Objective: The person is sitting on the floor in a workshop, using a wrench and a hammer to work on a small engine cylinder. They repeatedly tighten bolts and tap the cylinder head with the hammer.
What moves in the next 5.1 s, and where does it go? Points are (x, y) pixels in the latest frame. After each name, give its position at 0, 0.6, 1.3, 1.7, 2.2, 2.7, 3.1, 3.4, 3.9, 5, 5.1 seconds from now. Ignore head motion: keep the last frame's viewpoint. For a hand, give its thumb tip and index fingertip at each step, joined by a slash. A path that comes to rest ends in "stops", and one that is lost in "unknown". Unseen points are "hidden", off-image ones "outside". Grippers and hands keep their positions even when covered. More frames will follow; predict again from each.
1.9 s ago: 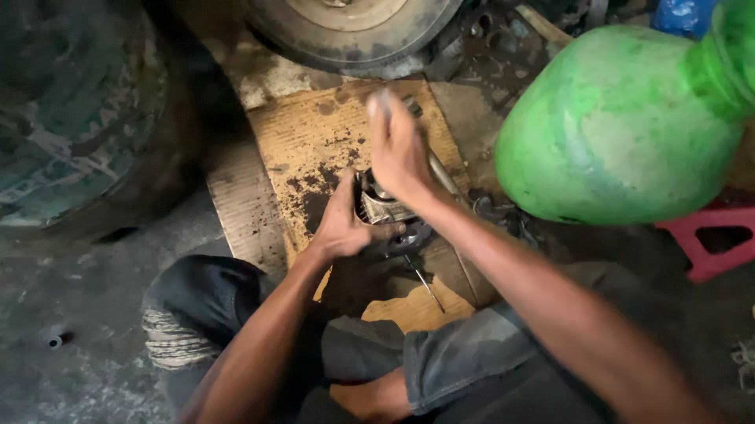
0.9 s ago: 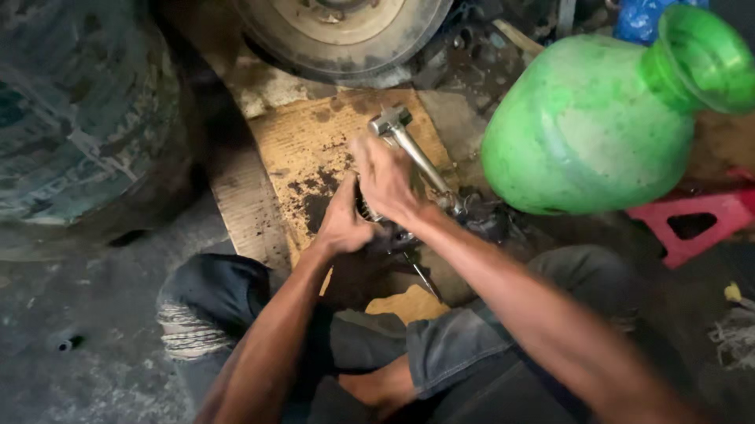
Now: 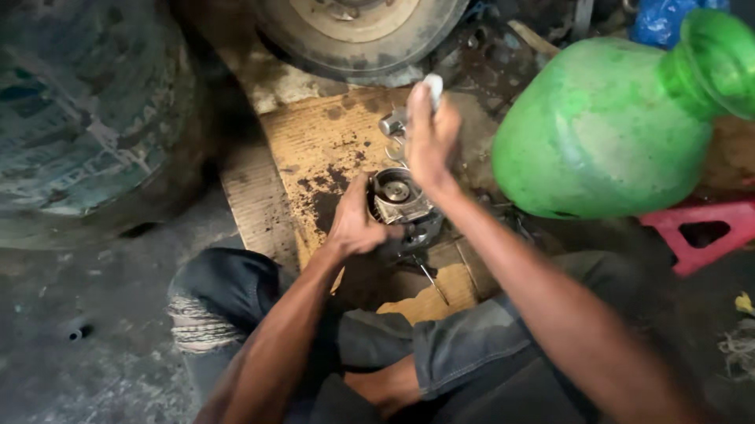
metal engine cylinder head: (401, 207) (397, 178) stops
flat steel scraper blade: (432, 97) (448, 159) (469, 139) (464, 149) (457, 159) (475, 152) (465, 142) (480, 150) (469, 146) (483, 128) (461, 138)
left hand: (403, 228)/(373, 165) (413, 208)/(365, 146) (422, 205)/(380, 142) (422, 206)/(381, 146) (424, 204)/(382, 152) (422, 205)/(378, 153) (425, 206)/(383, 156) (425, 205)/(381, 152) (425, 207)/(387, 159) stops
right hand: (410, 109)/(402, 132) (446, 143)/(438, 135) (444, 156)/(445, 147) (436, 163)/(440, 160) (435, 172)/(442, 181) (444, 166)/(444, 161) (435, 164)/(440, 166) (445, 163)/(443, 161) (438, 167)/(442, 168) (440, 149)/(442, 156) (438, 153)/(441, 157)

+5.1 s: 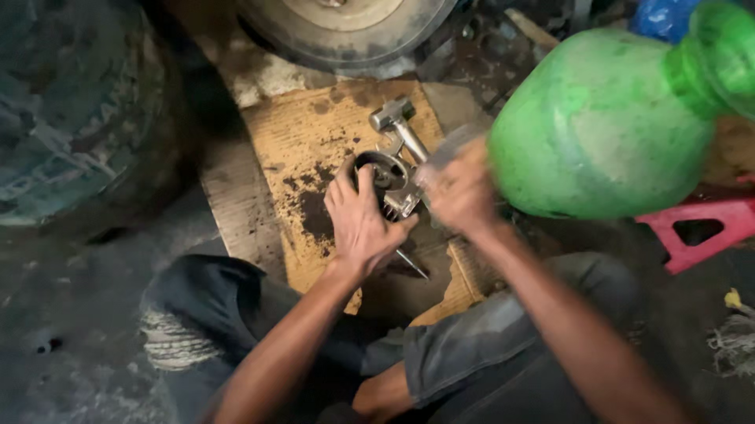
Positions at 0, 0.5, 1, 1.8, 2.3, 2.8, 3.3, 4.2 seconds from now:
metal engine cylinder head: (389, 188) (387, 188) (384, 188) (388, 189) (385, 188) (385, 186) (375, 179) (382, 195)
flat steel scraper blade: (452, 147) (470, 129) (446, 131) (410, 143) (451, 114) (404, 144) (489, 97) (492, 125)
left hand: (415, 220)/(371, 166) (413, 221)/(369, 168) (411, 223)/(366, 173) (411, 225)/(373, 168) (407, 221)/(365, 167) (406, 223)/(367, 166) (406, 204)/(347, 171) (374, 208)/(364, 155)
right hand: (427, 163)/(431, 167) (432, 166)/(441, 173) (433, 160)/(451, 167) (426, 170)/(433, 168) (433, 157)/(441, 161) (419, 171)/(423, 168) (450, 149)/(455, 149) (454, 146)/(463, 143)

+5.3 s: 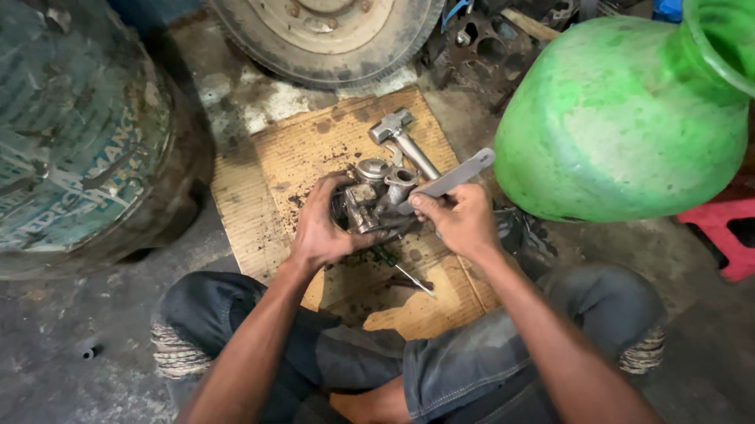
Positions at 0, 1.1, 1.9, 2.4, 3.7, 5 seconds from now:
metal engine cylinder head: (377, 206) (382, 198) (392, 195) (388, 193) (387, 195) (385, 189)
flat steel scraper blade: (448, 180) (433, 163) (441, 132) (430, 131) (468, 102) (463, 124)
left hand: (378, 237)/(349, 181) (383, 222)/(363, 166) (389, 193)/(363, 150) (387, 194)/(364, 151) (373, 194)/(362, 151) (381, 189)/(349, 156)
right hand: (416, 200)/(416, 192) (419, 169)/(447, 186) (423, 153)/(438, 159) (426, 145)/(433, 148) (416, 137)/(430, 139) (411, 150)/(412, 149)

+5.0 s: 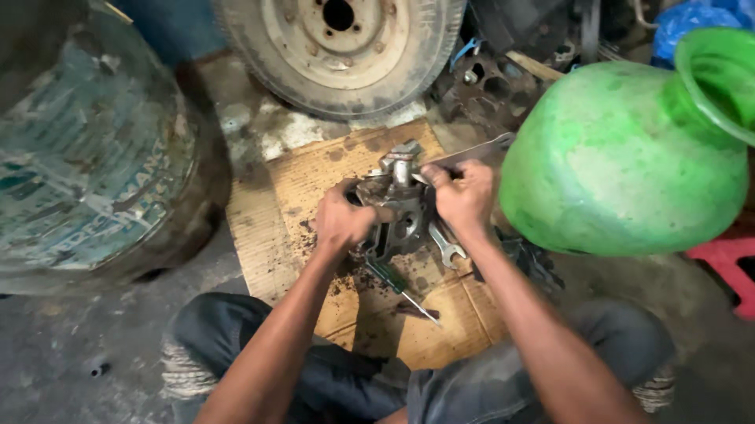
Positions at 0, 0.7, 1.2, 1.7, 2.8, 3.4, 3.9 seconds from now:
flat steel scraper blade: (465, 154) (438, 166) (426, 172) (445, 182) (421, 166) (422, 170) (412, 169)
left hand: (385, 215)/(355, 182) (388, 219)/(357, 181) (382, 221)/(359, 186) (386, 220)/(352, 183) (399, 232)/(364, 188) stops
right hand: (415, 178)/(416, 176) (417, 177)/(423, 176) (413, 183)/(409, 185) (409, 193)/(409, 188) (414, 196)/(414, 191) stops

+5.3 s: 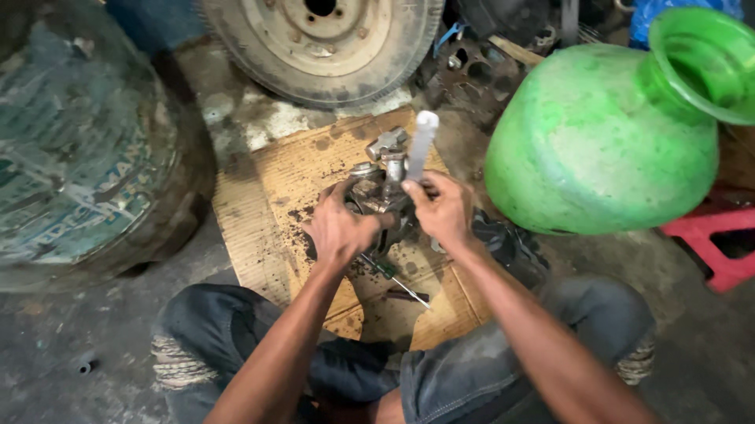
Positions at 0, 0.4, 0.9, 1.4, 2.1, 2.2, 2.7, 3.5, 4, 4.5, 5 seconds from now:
flat steel scraper blade: (418, 152) (403, 160) (400, 163) (395, 165) (423, 169) (425, 162) (396, 162) (460, 174) (439, 195) (446, 191) (437, 197)
left hand: (390, 226)/(351, 181) (387, 224)/(352, 182) (391, 222)/(352, 178) (387, 225)/(350, 181) (390, 224)/(351, 179) (392, 225)/(351, 183) (389, 222)/(349, 180) (385, 216)/(345, 179) (379, 210)/(343, 174) stops
right hand: (400, 184)/(406, 180) (399, 186)/(405, 183) (404, 184)/(408, 181) (401, 185)/(404, 182) (405, 188)/(410, 184) (408, 186)/(415, 184) (404, 187)/(406, 183) (419, 182)/(427, 179) (406, 180)/(411, 180) (408, 178)/(413, 176) (403, 178)/(406, 177)

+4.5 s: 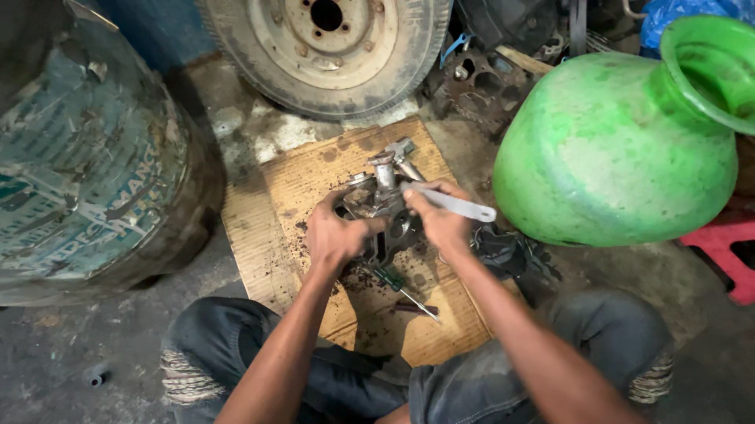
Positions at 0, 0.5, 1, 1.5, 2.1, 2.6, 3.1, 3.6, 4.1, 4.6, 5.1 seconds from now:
flat steel scraper blade: (449, 204) (440, 210) (461, 206) (449, 197) (444, 198) (444, 197) (451, 191) (443, 191) (442, 188) (451, 186) (431, 180)
left hand: (380, 226)/(345, 193) (385, 225)/(345, 193) (387, 228)/(341, 193) (388, 218)/(337, 191) (392, 210)/(341, 189) (391, 219)/(341, 190) (391, 220)/(332, 189) (386, 220)/(333, 193) (381, 223)/(331, 193) (375, 222)/(341, 193) (380, 228)/(348, 189)
right hand: (411, 191)/(416, 189) (406, 191)/(409, 190) (421, 191)/(430, 183) (414, 185)/(417, 174) (411, 186)/(418, 180) (408, 186)/(415, 181) (408, 184)/(415, 180) (405, 185)/(409, 178) (405, 190)/(407, 182) (406, 193)/(410, 184) (400, 203)/(405, 193)

